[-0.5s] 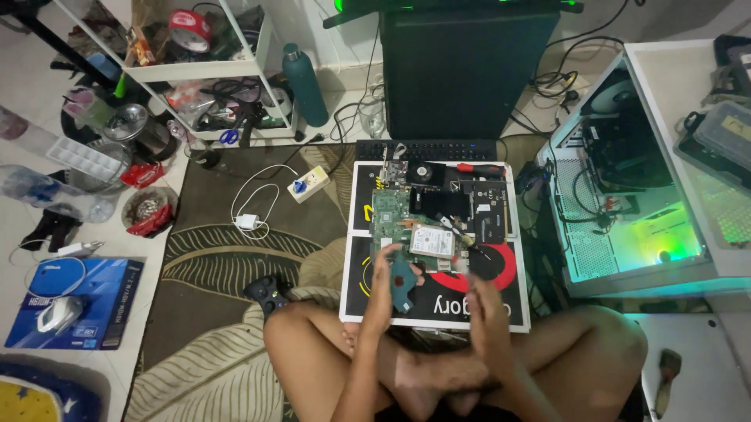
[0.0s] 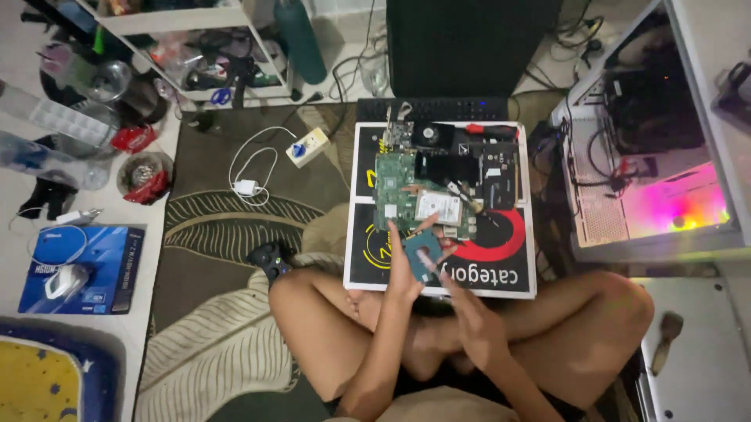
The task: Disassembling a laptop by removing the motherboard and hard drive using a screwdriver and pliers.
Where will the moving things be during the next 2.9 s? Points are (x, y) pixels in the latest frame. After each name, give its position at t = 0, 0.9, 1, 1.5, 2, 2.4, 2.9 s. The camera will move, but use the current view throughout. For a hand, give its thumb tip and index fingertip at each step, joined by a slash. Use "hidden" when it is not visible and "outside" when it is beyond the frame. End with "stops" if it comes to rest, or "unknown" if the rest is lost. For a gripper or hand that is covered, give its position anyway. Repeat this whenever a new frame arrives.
left hand: (387, 223)/(437, 213) (378, 222)/(444, 217) (378, 221)/(445, 216) (374, 226)/(430, 218) (374, 226)/(423, 224) (376, 225)/(423, 224) (391, 218)/(440, 221)
right hand: (457, 309)/(445, 280) (447, 289)/(439, 267) (443, 287)/(436, 268) (453, 294)/(444, 267) (467, 321)/(456, 281) (465, 319)/(449, 291) (456, 300)/(451, 272)

